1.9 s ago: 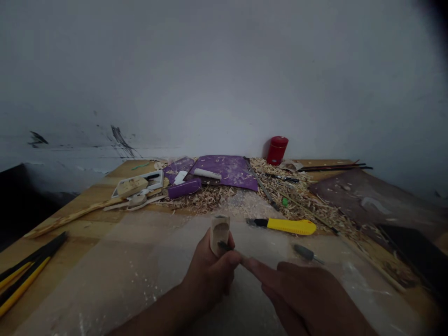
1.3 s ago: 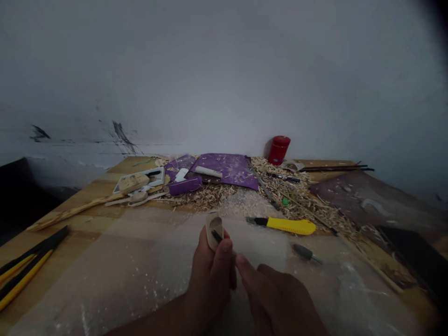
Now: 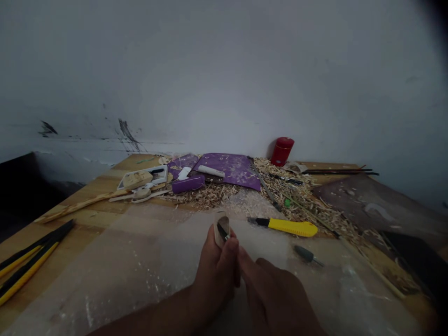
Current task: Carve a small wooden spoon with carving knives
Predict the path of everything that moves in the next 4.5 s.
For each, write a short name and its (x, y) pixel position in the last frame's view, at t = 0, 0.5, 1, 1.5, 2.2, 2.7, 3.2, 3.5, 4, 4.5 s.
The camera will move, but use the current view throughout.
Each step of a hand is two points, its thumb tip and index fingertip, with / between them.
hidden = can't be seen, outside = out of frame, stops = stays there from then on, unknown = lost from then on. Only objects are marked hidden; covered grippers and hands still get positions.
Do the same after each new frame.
small wooden spoon blank: (221, 236) (220, 232) (216, 231) (217, 230) (218, 232) (215, 199) (220, 202) (223, 204) (200, 192) (233, 222)
wooden-handled carving gouge: (230, 239) (240, 250) (237, 250) (237, 249) (237, 247) (262, 219) (257, 226) (256, 228) (256, 230) (264, 231)
left hand: (234, 232)/(232, 240) (237, 235)/(230, 238) (230, 230)/(228, 241) (230, 226)/(229, 239) (239, 230)/(227, 238) (217, 213)/(213, 197) unknown
right hand: (252, 278)/(237, 252) (266, 286)/(244, 255) (256, 282)/(238, 257) (256, 280)/(239, 255) (256, 275)/(239, 250) (277, 241)/(263, 223) (267, 239)/(259, 222) (267, 244)/(259, 227) (266, 241)/(256, 227) (276, 250)/(264, 226)

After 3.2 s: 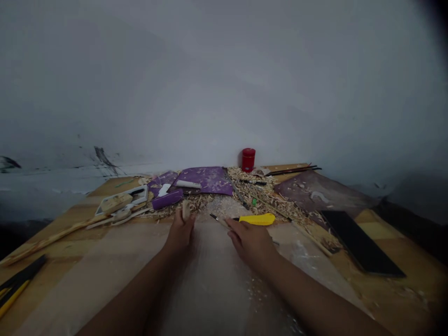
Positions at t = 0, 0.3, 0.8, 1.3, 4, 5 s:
small wooden spoon blank: (193, 209) (194, 209) (176, 204) (202, 222) hidden (205, 235)
wooden-handled carving gouge: (225, 224) (223, 225) (224, 227) (225, 225) (228, 233) (224, 238)
right hand: (232, 233)/(226, 220) (231, 236)/(225, 224) (232, 234)/(225, 225) (234, 237)/(225, 221) (240, 239)/(225, 234) (238, 247)/(224, 241)

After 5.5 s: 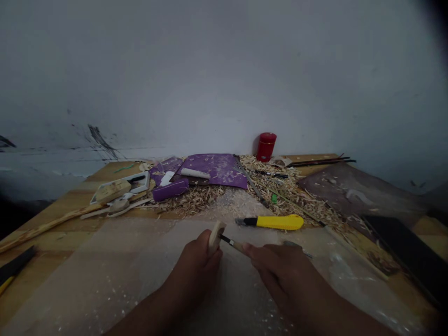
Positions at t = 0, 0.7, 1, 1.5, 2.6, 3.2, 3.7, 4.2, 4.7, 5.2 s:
left hand: (217, 250)/(217, 252) (216, 255)/(215, 255) (222, 254)/(216, 253) (222, 253)/(220, 252) (227, 253)/(221, 254) (223, 259)/(224, 258) (222, 259)/(221, 255) (225, 260)/(219, 256) (218, 251)/(218, 251) (218, 254)/(219, 253)
right hand: (258, 260)/(241, 255) (258, 257)/(241, 247) (259, 255)/(242, 241) (265, 261)/(244, 248) (256, 252)/(241, 243) (266, 259)/(250, 260) (257, 258)/(244, 258) (255, 258)/(238, 248) (264, 253)/(247, 244) (263, 264)/(242, 251)

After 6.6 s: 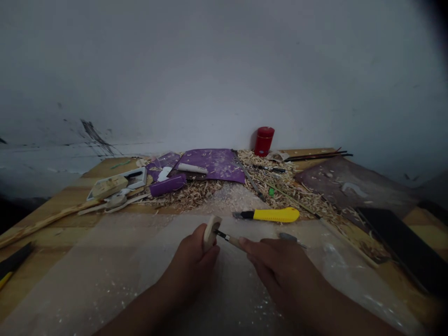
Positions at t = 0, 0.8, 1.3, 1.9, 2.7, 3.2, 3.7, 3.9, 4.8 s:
small wooden spoon blank: (210, 235) (207, 231) (198, 215) (208, 233) (199, 237) (201, 239) (196, 246) (195, 237) (203, 200)
wooden-handled carving gouge: (237, 243) (244, 232) (257, 211) (235, 238) (217, 247) (220, 249) (215, 256) (223, 250) (237, 241)
left hand: (214, 246)/(214, 247) (222, 242)/(216, 242) (206, 225)/(206, 218) (221, 245)/(214, 247) (223, 239)/(215, 240) (222, 240)/(213, 244) (226, 246)/(215, 252) (217, 239)/(209, 241) (196, 214)/(197, 195)
right hand: (254, 255)/(236, 246) (254, 237)/(242, 231) (269, 221)/(256, 209) (259, 258)/(232, 237) (235, 276)/(221, 241) (239, 278)/(219, 244) (231, 281)/(211, 249) (242, 274)/(224, 247) (234, 247)/(235, 240)

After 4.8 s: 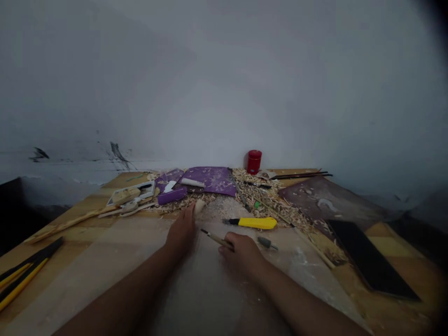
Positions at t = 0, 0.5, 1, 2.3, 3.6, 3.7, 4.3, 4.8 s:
small wooden spoon blank: (198, 208) (215, 233) (216, 219) (198, 210) (199, 218) (198, 216) (192, 214) (201, 222)
wooden-handled carving gouge: (223, 243) (233, 230) (235, 222) (209, 242) (203, 253) (203, 253) (205, 246) (206, 252)
left hand: (192, 219)/(194, 204) (216, 234)/(211, 234) (223, 229)/(229, 223) (193, 211)/(203, 227) (199, 222)/(211, 227) (199, 221)/(209, 225) (192, 217)/(204, 222) (199, 228)/(210, 234)
right hand: (220, 247)/(222, 242) (227, 233)/(222, 226) (223, 229)/(219, 225) (221, 253)/(208, 241) (214, 266)/(198, 253) (214, 266)/(198, 251) (214, 257)/(199, 244) (217, 261)/(196, 257)

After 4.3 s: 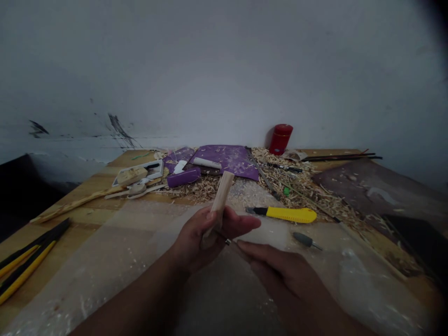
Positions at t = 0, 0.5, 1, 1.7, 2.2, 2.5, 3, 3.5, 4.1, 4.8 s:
small wooden spoon blank: (218, 207) (233, 219) (220, 207) (225, 217) (216, 210) (213, 208) (214, 207) (204, 195) (211, 209) (209, 217)
wooden-handled carving gouge: (238, 250) (241, 259) (231, 256) (238, 259) (228, 256) (227, 252) (237, 252) (252, 232) (258, 225) (251, 227)
left hand: (219, 211)/(237, 219) (230, 228)/(247, 237) (221, 210)/(235, 219) (224, 225)/(243, 236) (216, 211)/(229, 227) (214, 208)/(228, 219) (215, 207)/(231, 218) (209, 196)/(219, 190) (230, 209)/(227, 197) (224, 210)/(225, 203)
right hand: (251, 266)/(230, 248) (257, 272)/(229, 266) (253, 279)/(227, 255) (252, 272)/(226, 266) (250, 279)/(225, 256) (244, 276)/(223, 254) (249, 263)/(232, 249) (260, 242)/(249, 229) (271, 237)/(256, 220) (261, 237)/(245, 225)

